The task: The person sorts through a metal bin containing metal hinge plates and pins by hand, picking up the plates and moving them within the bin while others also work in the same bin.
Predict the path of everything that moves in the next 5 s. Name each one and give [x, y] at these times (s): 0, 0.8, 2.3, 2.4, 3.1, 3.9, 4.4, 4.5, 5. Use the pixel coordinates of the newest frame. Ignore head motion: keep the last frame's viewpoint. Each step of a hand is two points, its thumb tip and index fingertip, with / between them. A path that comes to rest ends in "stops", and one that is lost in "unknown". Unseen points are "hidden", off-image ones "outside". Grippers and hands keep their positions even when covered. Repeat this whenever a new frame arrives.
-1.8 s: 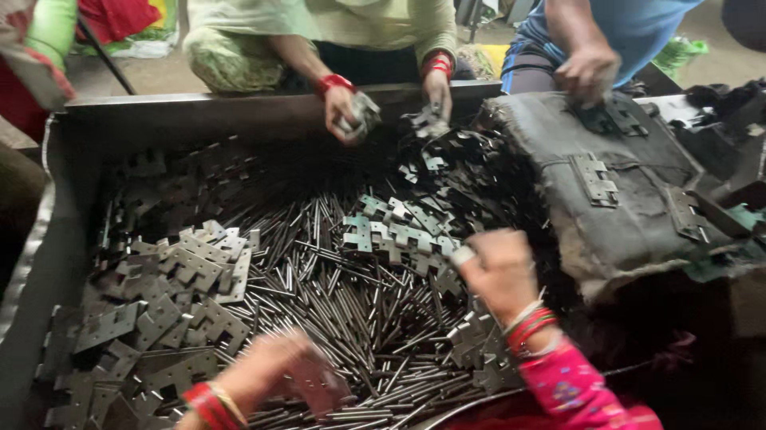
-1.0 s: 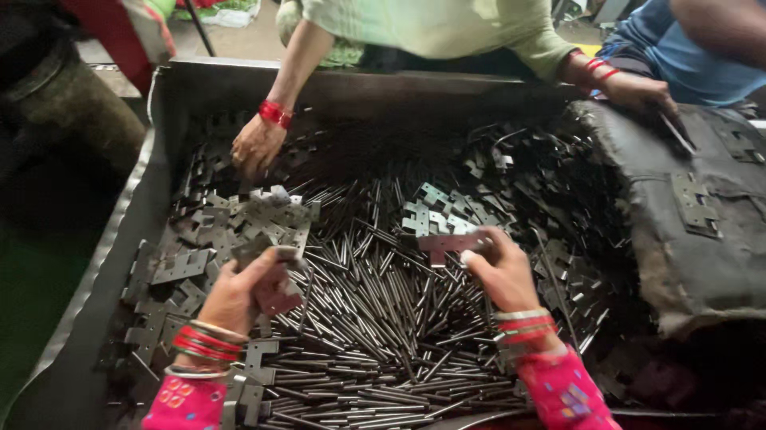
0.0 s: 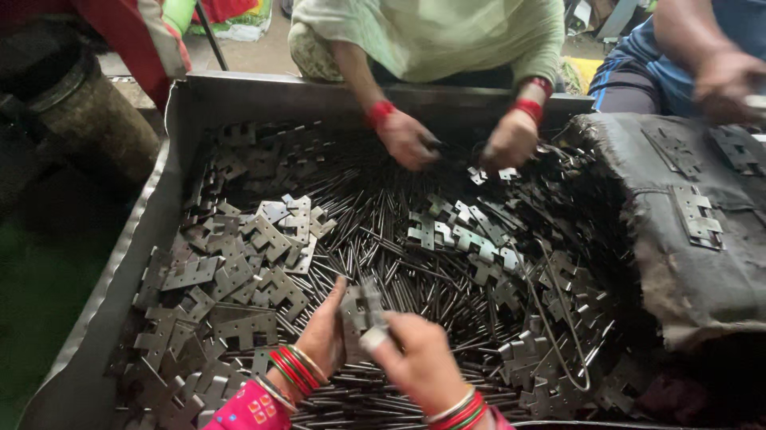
steel hinge plate: [356, 318] [396, 323] [708, 229] [708, 229] hidden hidden hidden hidden hidden
steel hinge plate: [371, 308] [404, 319] [716, 230] [716, 230] hidden hidden hidden hidden hidden
steel hinge plate: hidden hidden [389, 346] [365, 309] [380, 334] [323, 280] [347, 304] [340, 302] [383, 320]
steel hinge plate: hidden hidden [488, 253] [480, 248] [490, 257] [477, 290] [354, 304] [347, 302] [391, 316]
left hand: [347, 282]/[376, 292] [318, 293]/[304, 265] [382, 346]/[401, 336] [357, 318]/[376, 306] [365, 341]/[366, 330] [348, 283]/[349, 279] [325, 263]/[367, 274] [313, 260]/[363, 274] [333, 276]/[320, 277]
right hand: [373, 337]/[383, 316] [411, 331]/[409, 324] [481, 257]/[494, 249] [470, 249]/[484, 240] [502, 261]/[508, 242] [489, 298]/[494, 294] [350, 360]/[363, 326] [362, 355]/[373, 324] [404, 331]/[399, 321]

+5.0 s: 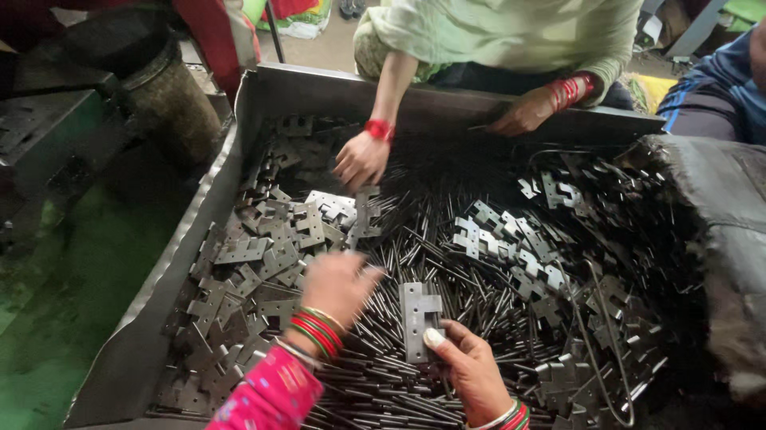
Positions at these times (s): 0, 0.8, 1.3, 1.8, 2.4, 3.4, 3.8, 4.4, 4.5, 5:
steel hinge plate: [414, 322] outside outside outside outside hidden hidden hidden hidden hidden
steel hinge plate: [423, 320] outside outside outside outside hidden hidden hidden hidden hidden
steel hinge plate: hidden hidden [401, 299] [333, 245] [334, 241] [377, 299] [398, 318] [429, 336] [434, 329] [437, 317]
steel hinge plate: hidden hidden hidden [544, 270] [509, 325] [498, 299] [419, 313] [437, 331] [442, 324] [446, 315]
left hand: [368, 274]/[355, 274] [296, 275]/[277, 267] [389, 299]/[377, 288] [326, 256]/[330, 249] [338, 252]/[348, 252] [380, 270]/[383, 280] [391, 282]/[407, 291] [417, 291]/[428, 297] [383, 289]/[379, 282] [311, 300]/[313, 281]
right hand: [433, 337]/[428, 326] outside [574, 287]/[587, 279] [514, 278]/[537, 275] [527, 323]/[529, 307] [509, 316]/[509, 312] [416, 339]/[424, 324] [446, 342]/[441, 327] [452, 340]/[448, 326] [450, 335]/[447, 324]

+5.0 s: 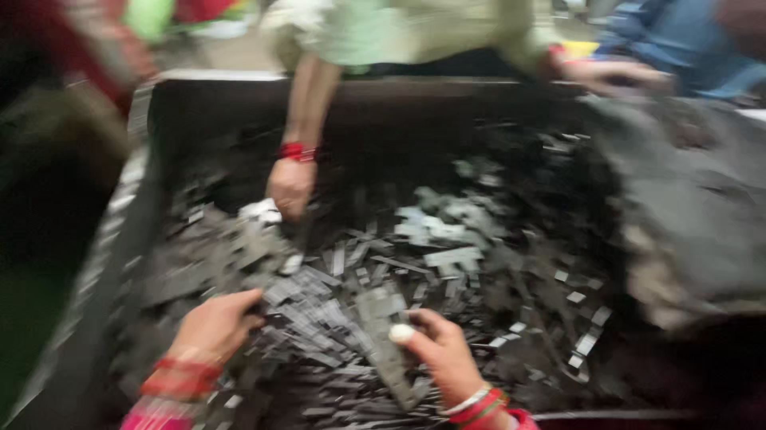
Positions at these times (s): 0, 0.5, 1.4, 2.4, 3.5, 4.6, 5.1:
steel hinge plate: [381, 318] [594, 217] [695, 194] hidden hidden hidden hidden
steel hinge plate: [389, 314] [606, 215] [705, 193] hidden hidden hidden hidden
steel hinge plate: hidden [327, 302] [345, 290] [285, 288] [403, 329] [342, 299] [357, 309]
steel hinge plate: [455, 259] [455, 259] [455, 259] [444, 263] [474, 282] [410, 284] [363, 307]
steel hinge plate: [401, 380] [401, 380] [384, 362] [384, 381] stops
left hand: [258, 322]/[258, 301] [278, 321]/[265, 305] [335, 305]/[329, 291] [278, 273]/[299, 264] [384, 318]/[386, 310] [355, 278]/[364, 281] [341, 266]/[375, 276]
right hand: [402, 332]/[399, 320] [614, 226]/[617, 221] [383, 391]/[407, 365] [435, 274]/[454, 247] [466, 282]/[472, 276] [422, 301]/[425, 292] [384, 339]/[393, 320]

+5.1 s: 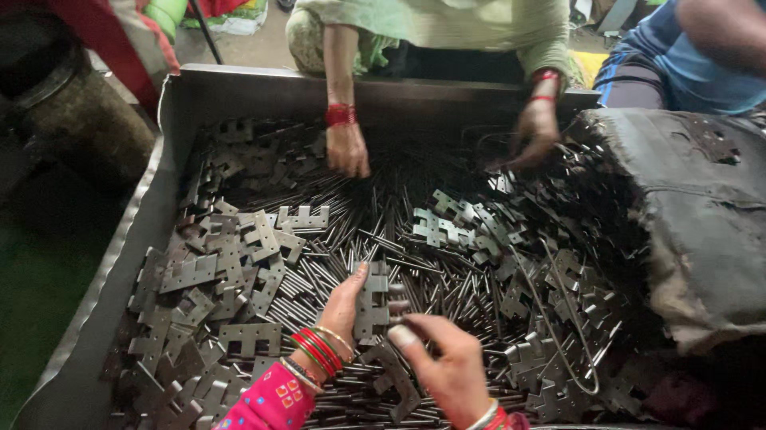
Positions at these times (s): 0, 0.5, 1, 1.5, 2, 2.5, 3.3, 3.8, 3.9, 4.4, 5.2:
steel hinge plate: [370, 305] [409, 301] [627, 209] [709, 202] [723, 216] hidden hidden hidden hidden hidden hidden
steel hinge plate: [378, 302] [419, 299] [640, 209] [719, 202] [731, 217] hidden hidden hidden hidden hidden hidden
steel hinge plate: hidden hidden hidden hidden [304, 259] [332, 285] [348, 321] [353, 319] [339, 294] [353, 307] [432, 331]
steel hinge plate: hidden hidden hidden hidden [521, 270] [519, 284] [494, 306] [495, 307] [495, 305] [421, 292] [441, 325]
left hand: [357, 261]/[388, 273] [360, 294]/[359, 274] [329, 320]/[327, 303] [382, 334]/[386, 278] [288, 258]/[292, 247] [333, 286]/[346, 274] [343, 332]/[337, 320] [352, 324]/[344, 318] [348, 304]/[343, 300] [365, 276]/[376, 282] [305, 314]/[303, 298]
right hand: [399, 336]/[407, 317] [427, 317]/[422, 306] [655, 224]/[657, 219] [680, 225]/[707, 215] [495, 292]/[519, 289] [523, 303]/[531, 297] [500, 325]/[507, 311] [499, 325]/[506, 310] [501, 323]/[508, 309] [435, 310]/[434, 294] [452, 340]/[445, 326]

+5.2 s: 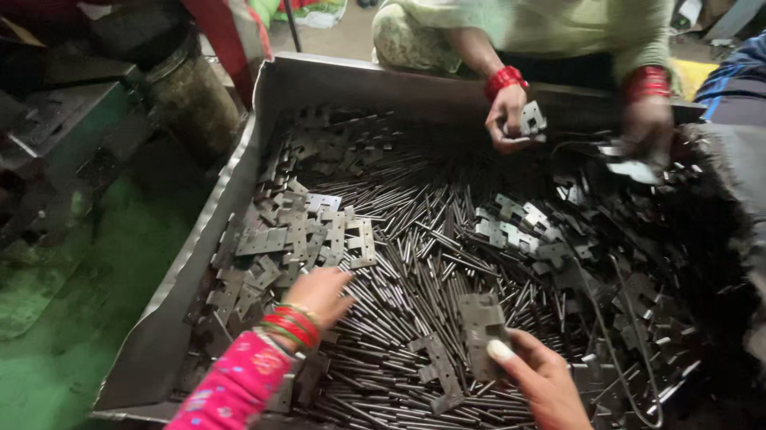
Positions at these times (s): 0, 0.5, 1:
steel hinge plate: [479, 336] outside outside
steel hinge plate: [488, 331] outside outside
left hand: [354, 300]/[353, 285] [310, 299]/[307, 277] [376, 292]/[384, 292]
right hand: [498, 349]/[490, 333] outside [620, 358]/[637, 337]

